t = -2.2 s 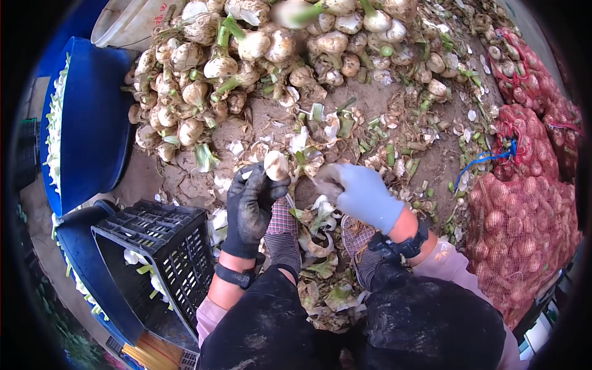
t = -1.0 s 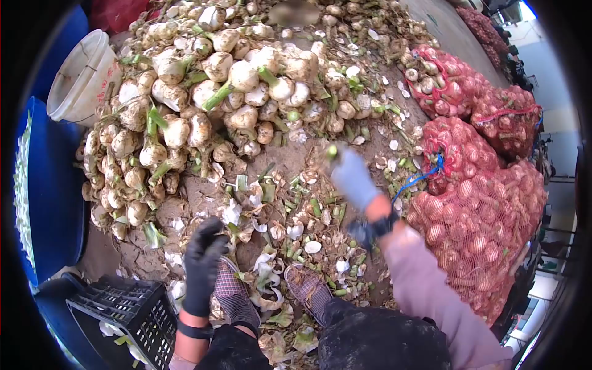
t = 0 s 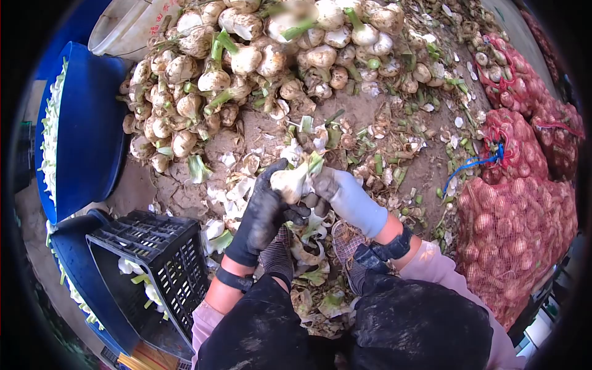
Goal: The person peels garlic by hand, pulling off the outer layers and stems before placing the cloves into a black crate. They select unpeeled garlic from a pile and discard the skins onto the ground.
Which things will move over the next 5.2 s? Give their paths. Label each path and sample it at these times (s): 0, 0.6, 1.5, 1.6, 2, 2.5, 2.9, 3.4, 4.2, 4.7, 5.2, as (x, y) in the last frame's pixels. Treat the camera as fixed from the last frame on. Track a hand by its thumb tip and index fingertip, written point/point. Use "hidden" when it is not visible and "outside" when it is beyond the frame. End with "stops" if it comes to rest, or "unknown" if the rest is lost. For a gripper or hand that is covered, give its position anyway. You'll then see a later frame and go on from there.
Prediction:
garlic bulb with green stem: (291, 182) (286, 190) (277, 202) (248, 180) (261, 185) (262, 187) (275, 171) (283, 178) hidden hidden hidden
garlic bulb with green stem: hidden hidden hidden hidden hidden hidden hidden hidden hidden (443, 97) (312, 188)
left hand: (286, 193)/(286, 166) (257, 182)/(288, 172) (248, 178)/(272, 179) (220, 171)/(245, 162) (238, 166)/(262, 163) (252, 178)/(263, 170) (264, 178)/(265, 177) (274, 187)/(279, 180) (234, 163)/(248, 145) (290, 171)/(292, 160) (324, 209)/(308, 165)
right hand: (309, 184)/(305, 183) (302, 189)/(306, 169) (329, 213)/(330, 204) (332, 254)/(330, 246) (291, 198)/(286, 176) (282, 220)/(275, 207) (292, 187)/(298, 173) (304, 182)/(305, 171) (398, 203)/(399, 201) (441, 101)/(439, 95) (321, 177)/(315, 180)

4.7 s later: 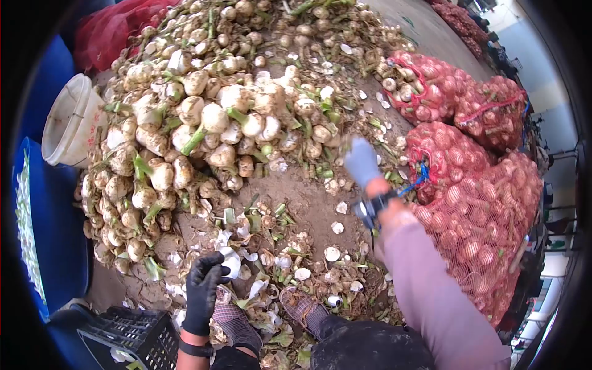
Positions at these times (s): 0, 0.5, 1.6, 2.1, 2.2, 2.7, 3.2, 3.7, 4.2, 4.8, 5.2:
garlic bulb with green stem: (348, 148) (239, 276) (220, 281) (226, 286) (223, 286) (217, 284) (205, 289) (215, 292) hidden hidden hidden
garlic bulb with green stem: hidden (337, 150) (337, 150) (337, 150) (337, 150) (337, 150) (337, 150) (337, 150) (337, 150) (252, 262) (237, 269)
left hand: (218, 267)/(217, 256) (254, 290)/(230, 259) (213, 290)/(214, 265) (214, 293)/(225, 272) (200, 281)/(228, 269) (225, 292)/(207, 271) (186, 291)/(196, 272) (196, 280)/(206, 276) (59, 298)/(56, 263) (257, 280)/(239, 242) (244, 290)/(222, 259)
right hand: (346, 153)/(344, 147) (241, 267)/(241, 268) (235, 272)/(236, 268) (238, 278)/(231, 267) (244, 276)/(234, 263) (241, 286)/(226, 280) (266, 297)/(257, 292) (252, 322)/(239, 322) (300, 215)/(298, 195) (260, 252)/(250, 241) (234, 263)/(241, 277)

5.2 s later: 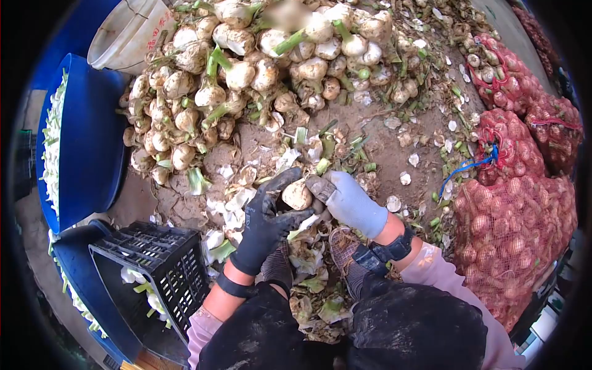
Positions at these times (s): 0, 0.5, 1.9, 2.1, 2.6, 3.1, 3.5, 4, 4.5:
garlic bulb with green stem: (298, 193) (291, 195) (60, 158) hidden hidden hidden hidden hidden hidden
garlic bulb with green stem: (411, 87) (411, 87) (411, 87) (389, 109) (316, 184) (305, 198) (292, 194) (293, 195) (291, 210)
left hand: (309, 216)/(292, 175) (267, 195)/(284, 171) (80, 189)/(85, 147) (155, 161)/(179, 135) (318, 199)/(314, 167) (312, 214)/(304, 181) (272, 188)/(291, 172) (287, 199)/(279, 175) (285, 213)/(289, 188)
right hand: (308, 181)/(310, 199) (315, 198)/(320, 183) (412, 153)/(420, 140) (398, 97)/(408, 93) (327, 184)/(322, 181) (315, 191)/(321, 207) (315, 195)/(319, 186) (309, 202)/(305, 191) (373, 155)/(377, 153)

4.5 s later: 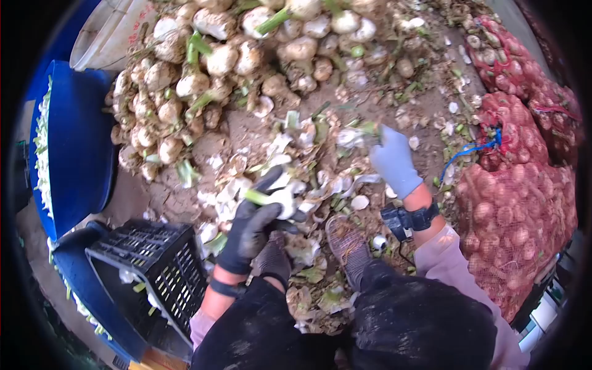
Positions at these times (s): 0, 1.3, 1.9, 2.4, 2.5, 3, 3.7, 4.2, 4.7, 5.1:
garlic bulb with green stem: (405, 68) (291, 195) (287, 197) (288, 192) (286, 195) (282, 199) (286, 213) (268, 217) (253, 209) (87, 216)
left hand: (275, 206)/(279, 177) (305, 214)/(290, 174) (289, 206)/(285, 174) (298, 212)/(284, 171) (293, 207)/(277, 168) (271, 200)/(291, 183) (283, 207)/(284, 193) (242, 189)/(265, 194) (221, 191)/(250, 174) (76, 224)/(89, 188)
right hand: (370, 139)/(374, 136) (304, 184)/(305, 191) (304, 185)/(301, 202) (305, 180)/(306, 191) (302, 183)/(305, 197) (300, 191)/(297, 189) (309, 188)/(314, 181) (358, 239)/(358, 235) (455, 140)/(457, 125) (395, 150)/(390, 135)

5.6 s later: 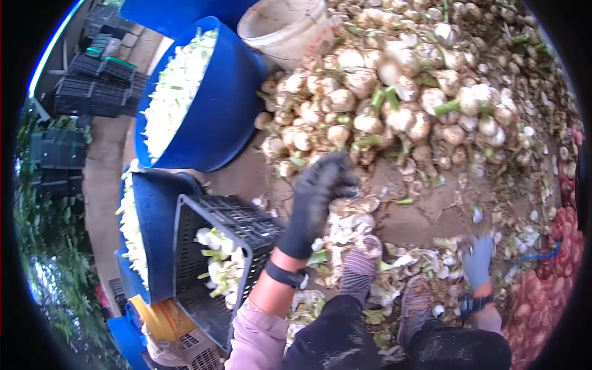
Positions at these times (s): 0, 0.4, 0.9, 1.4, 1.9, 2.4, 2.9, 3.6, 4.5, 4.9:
garlic bulb with pale stem: hidden hidden (475, 211) (422, 239) (413, 239) (409, 236) (397, 229) (402, 243) (395, 245) (401, 245)
left hand: (331, 170)/(342, 157) (408, 219)/(412, 211) (426, 234)/(426, 215) (420, 257)/(424, 225) (413, 259)/(414, 226) (399, 229)/(408, 215) (393, 223)/(409, 223) (407, 262)/(407, 228) (400, 261)/(394, 212) (404, 260)/(399, 214)
right hand: (462, 247)/(461, 245) (504, 283)/(506, 280) (477, 206)/(477, 191) (434, 233)/(427, 243) (425, 233)/(417, 245) (424, 239)/(425, 242) (418, 241)/(416, 235) (423, 236)/(418, 230) (407, 248)/(408, 236) (423, 239)/(429, 224)

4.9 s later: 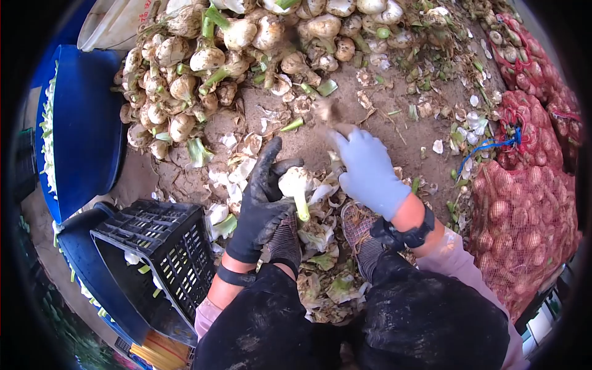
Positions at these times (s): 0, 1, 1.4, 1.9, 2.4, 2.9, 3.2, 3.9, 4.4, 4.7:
garlic bulb with pale stem: (295, 183) (80, 137) hidden hidden hidden hidden hidden hidden hidden hidden
large garlic bulb with green stem: hidden hidden (436, 26) (324, 164) (298, 181) (290, 187) (284, 185) (270, 191) (265, 189) (257, 189)
left hand: (304, 202)/(279, 146) (87, 165)/(101, 116) (259, 131)/(263, 113) (343, 190)/(324, 139) (313, 201)/(296, 147) (291, 208)/(284, 162) (249, 186)/(279, 158) (233, 175)/(282, 167) (259, 188)/(251, 167) (254, 185)/(258, 172)
right hand: (327, 164)/(328, 143) (388, 115)/(389, 111) (441, 35)/(441, 21) (355, 143)/(345, 152) (327, 169)/(322, 169) (311, 173)/(311, 181) (303, 173)/(299, 174) (300, 183)/(300, 172) (286, 201)/(280, 194) (293, 180)/(299, 175)

